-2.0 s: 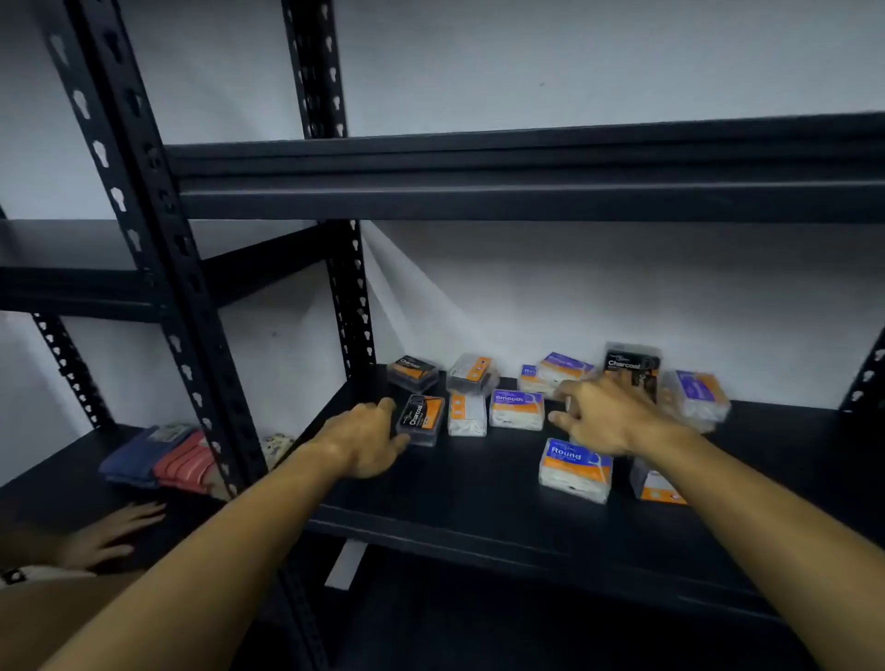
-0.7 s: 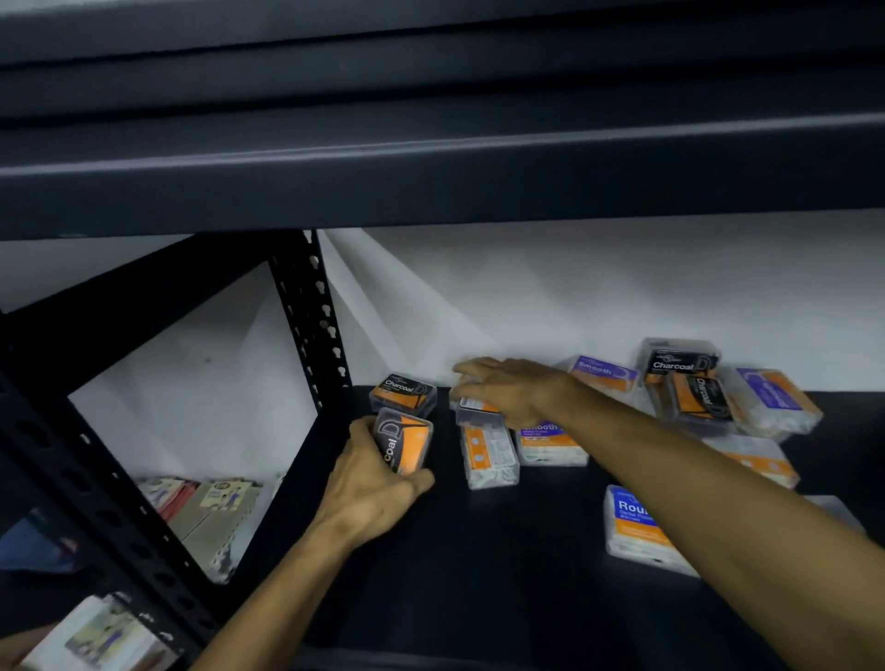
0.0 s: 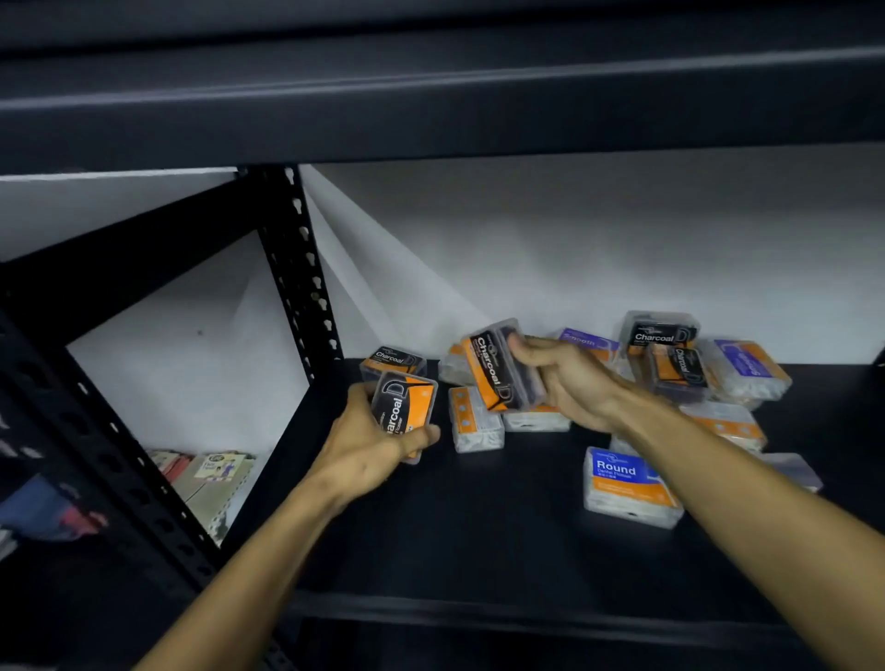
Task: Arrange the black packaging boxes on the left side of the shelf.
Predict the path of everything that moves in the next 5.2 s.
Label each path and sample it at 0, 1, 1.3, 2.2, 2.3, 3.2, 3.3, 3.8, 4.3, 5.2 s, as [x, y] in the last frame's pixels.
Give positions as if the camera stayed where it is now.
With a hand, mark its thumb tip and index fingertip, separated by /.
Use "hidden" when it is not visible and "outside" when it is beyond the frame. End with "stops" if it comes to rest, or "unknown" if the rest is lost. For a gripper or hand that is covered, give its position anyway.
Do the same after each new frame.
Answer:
black Charcoal floss box: [402, 408] [371, 495] [373, 504] [375, 503] [374, 503] [359, 500] stops
black Charcoal floss box: [499, 367] [449, 496] [443, 504] [437, 504] [438, 503] [450, 504] stops
black Charcoal floss box: [394, 364] [394, 364] [394, 364] [394, 364] [394, 364] [407, 373] [410, 373] [407, 348] [387, 346] [385, 374]
white Smooth floss box: [476, 419] [476, 419] [476, 419] [476, 419] [476, 419] [476, 419] [476, 419] [467, 418] [462, 419] [507, 374]
left hand: [438, 429]/[394, 392] [369, 487]/[387, 438] [373, 496]/[390, 444] [375, 498]/[385, 438] [375, 499]/[383, 437] [392, 382]/[403, 341] [403, 387]/[412, 339] [402, 379]/[394, 323] [408, 370]/[364, 318] [384, 346]/[384, 356]
right hand: [506, 344]/[480, 353] [443, 503]/[437, 450] [434, 508]/[432, 447] [426, 509]/[424, 445] [427, 511]/[425, 444] [464, 403]/[481, 372] [464, 401]/[485, 369] [437, 412]/[473, 380] [442, 420]/[470, 387] [491, 367]/[486, 366]

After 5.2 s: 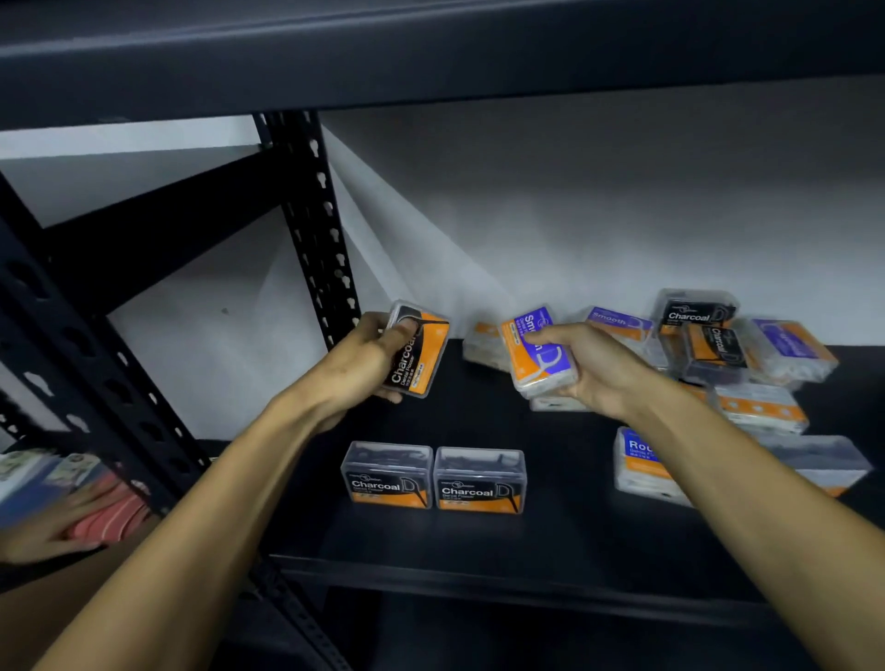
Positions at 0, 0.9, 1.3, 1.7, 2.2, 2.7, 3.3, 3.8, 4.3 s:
black Charcoal floss box: [413, 350] [409, 423] stops
white Smooth floss box: [536, 351] [560, 389] [613, 380] [810, 409] outside outside outside outside outside
black Charcoal floss box: [823, 462] [823, 462] [823, 462] [823, 462] [823, 462] [823, 462] [823, 462] [810, 468] [779, 376]
left hand: [413, 321]/[411, 332] [415, 431]/[425, 410] [471, 370]/[473, 334] [701, 456]/[681, 402] [729, 484]/[702, 440] [731, 485]/[708, 439] [795, 484]/[759, 415] [822, 476]/[774, 406] [783, 410]/[757, 367]
right hand: [521, 343]/[515, 343] [557, 398]/[544, 335] [611, 388]/[595, 325] [816, 427]/[772, 358] outside outside outside/[875, 429] outside outside

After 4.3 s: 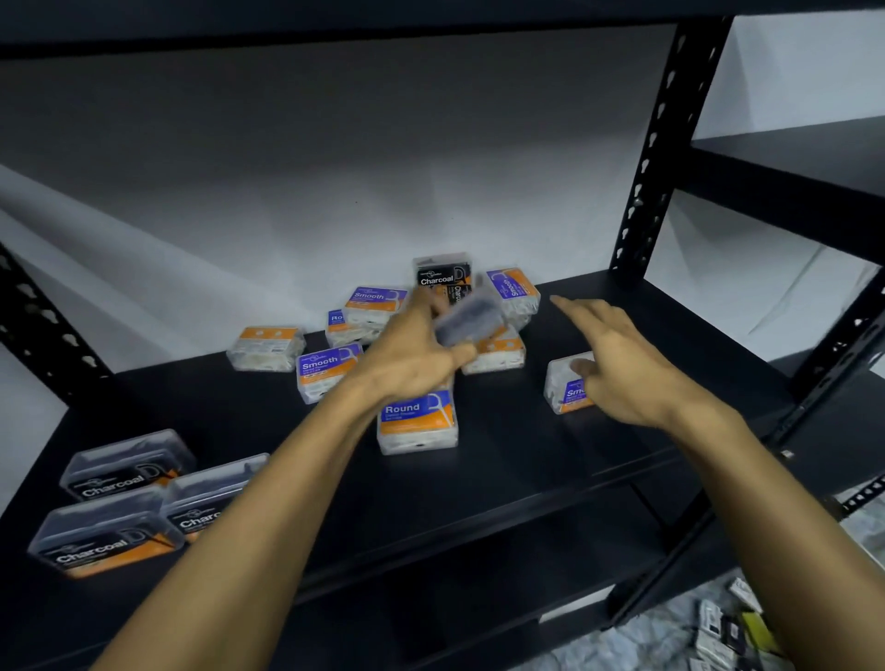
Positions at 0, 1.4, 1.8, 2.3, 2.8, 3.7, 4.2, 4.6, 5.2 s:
black Charcoal floss box: [469, 320] [220, 375] [219, 426] [226, 434] stops
white Round floss box: [418, 421] [365, 414] [345, 424] [337, 438] [340, 456] [368, 458] [372, 455] stops
left hand: [474, 348]/[453, 316] [231, 362]/[219, 336] [231, 426]/[244, 389] [239, 441]/[253, 409] [240, 447]/[254, 414] [240, 444]/[255, 410] [297, 374]/[293, 359] [437, 360]/[402, 334] [448, 348]/[412, 352]
right hand: [577, 364]/[553, 293] [348, 413]/[343, 354] [342, 424]/[313, 380] [329, 440]/[297, 392] [330, 463]/[297, 410] [359, 464]/[322, 407] [367, 467]/[333, 398] [478, 393]/[451, 369] [481, 387]/[450, 364]

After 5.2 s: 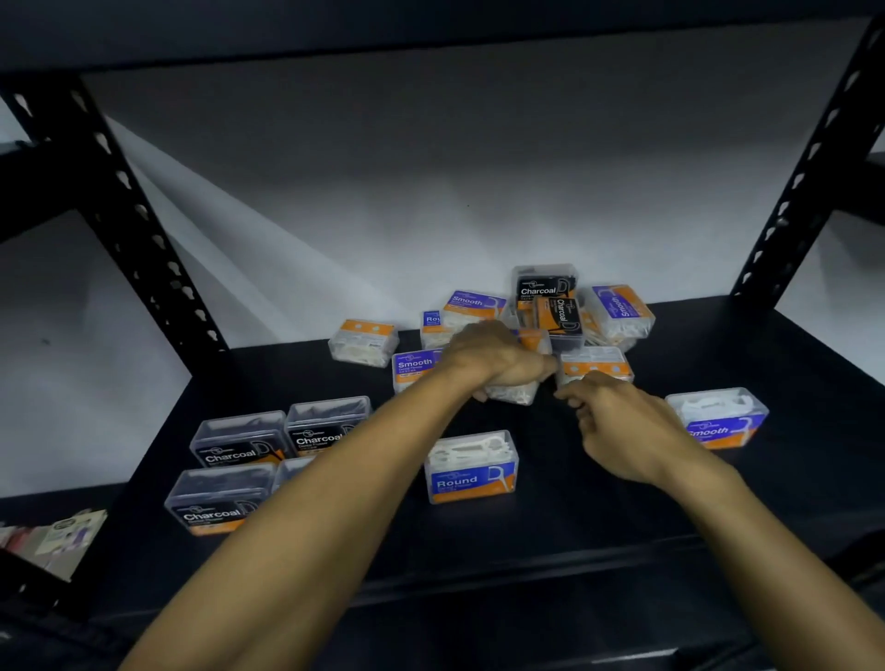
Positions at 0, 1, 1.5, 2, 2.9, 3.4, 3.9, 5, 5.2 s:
white Smooth floss box: [719, 418] [719, 418] [719, 418] [719, 418] [719, 418] [719, 418] [719, 418] [757, 412] [754, 411]
white Round floss box: [517, 371] [449, 312] [501, 326] [531, 331] [566, 447] stops
white Smooth floss box: [415, 368] [415, 368] [433, 370] [454, 360] [490, 358] [510, 338] [670, 320] [680, 424] [680, 424]
left hand: [554, 367]/[514, 366] [446, 351]/[425, 270] [426, 386]/[428, 338] [451, 394]/[456, 328] [497, 343]/[483, 321] [505, 325]/[498, 299] [675, 322]/[659, 279] [694, 430]/[683, 400] [697, 429]/[686, 397]
right hand: [587, 413]/[552, 383] [456, 295]/[455, 273] [506, 320]/[500, 292] [540, 331]/[532, 298] [582, 448]/[562, 417] [590, 457]/[568, 396] [734, 424]/[746, 360] [796, 419]/[776, 371] [797, 418]/[776, 367]

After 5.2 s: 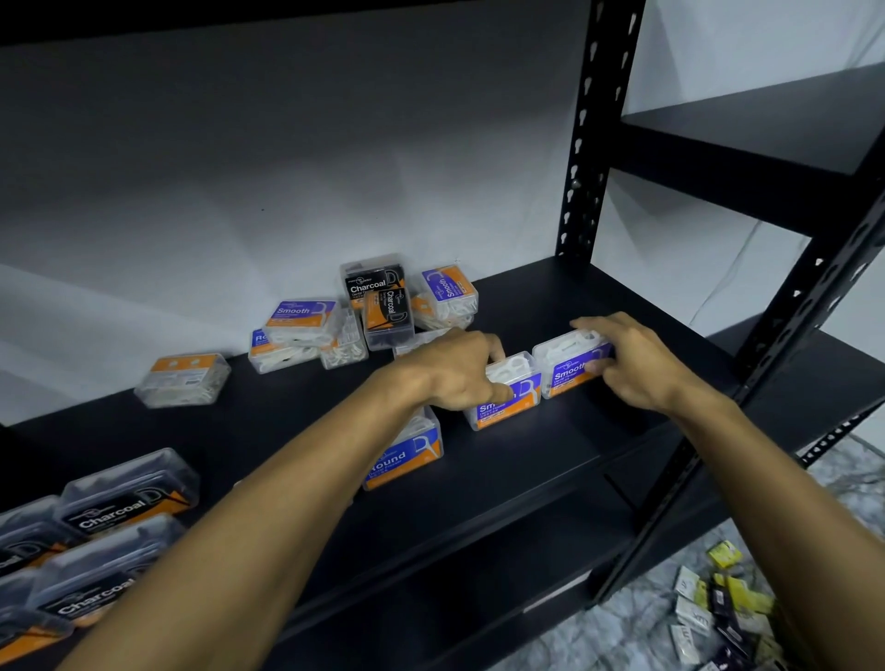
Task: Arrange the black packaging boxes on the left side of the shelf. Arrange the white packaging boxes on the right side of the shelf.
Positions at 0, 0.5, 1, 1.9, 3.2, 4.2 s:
white Smooth floss box: [574, 361] [556, 366] stops
black Charcoal floss box: [387, 314] [387, 314] [390, 304] [358, 308] [89, 396] [16, 485]
white Smooth floss box: [448, 291] [448, 291] [448, 291] [432, 290] [367, 312] [330, 348]
left hand: [512, 394]/[504, 366] [464, 333]/[444, 338] [403, 303]/[358, 296] [344, 293]/[359, 298] [82, 372]/[89, 374] [6, 495]/[19, 459]
right hand: [596, 362]/[576, 320] [594, 342]/[561, 282] [473, 297]/[454, 266] [445, 312]/[416, 267] [343, 306]/[359, 283] [343, 346]/[307, 314]

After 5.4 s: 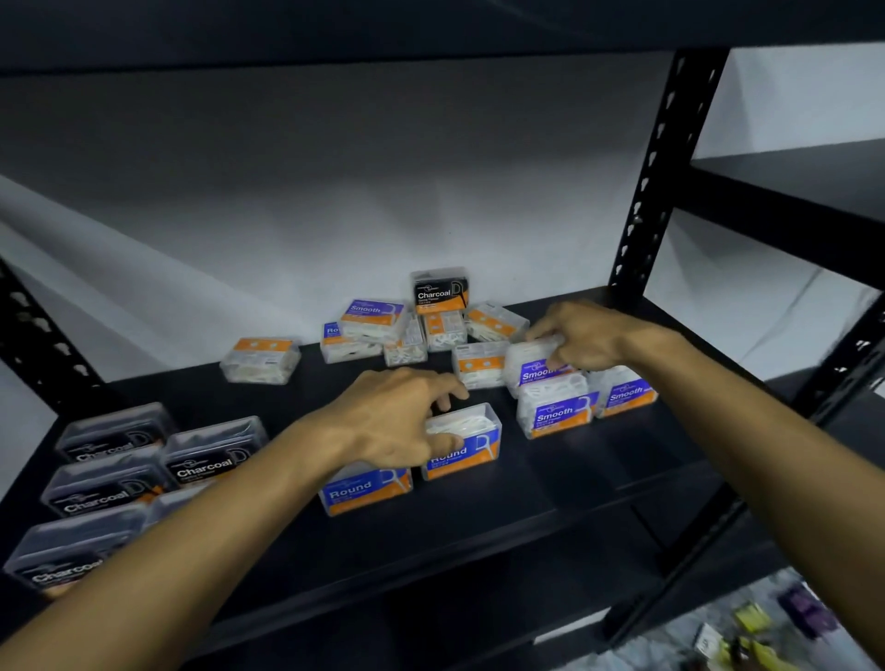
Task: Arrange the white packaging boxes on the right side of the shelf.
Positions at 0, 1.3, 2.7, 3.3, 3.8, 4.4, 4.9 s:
white Smooth floss box: [480, 364] [481, 356] [402, 295] [377, 311] [353, 318] [316, 326] [302, 330]
white Round floss box: [496, 322] [496, 322] [499, 272] [468, 284] [445, 347] [370, 415] [347, 426]
left hand: [464, 439]/[473, 386] [475, 376]/[470, 330] [376, 283]/[410, 301] [364, 286]/[384, 313] [341, 303]/[334, 306] [305, 310]/[292, 309] [292, 317]/[280, 315]
right hand: [550, 363]/[520, 347] [532, 329]/[517, 316] [490, 263]/[480, 268] [467, 250]/[449, 287] [440, 355]/[430, 339] [368, 423]/[360, 402] [340, 437]/[329, 402]

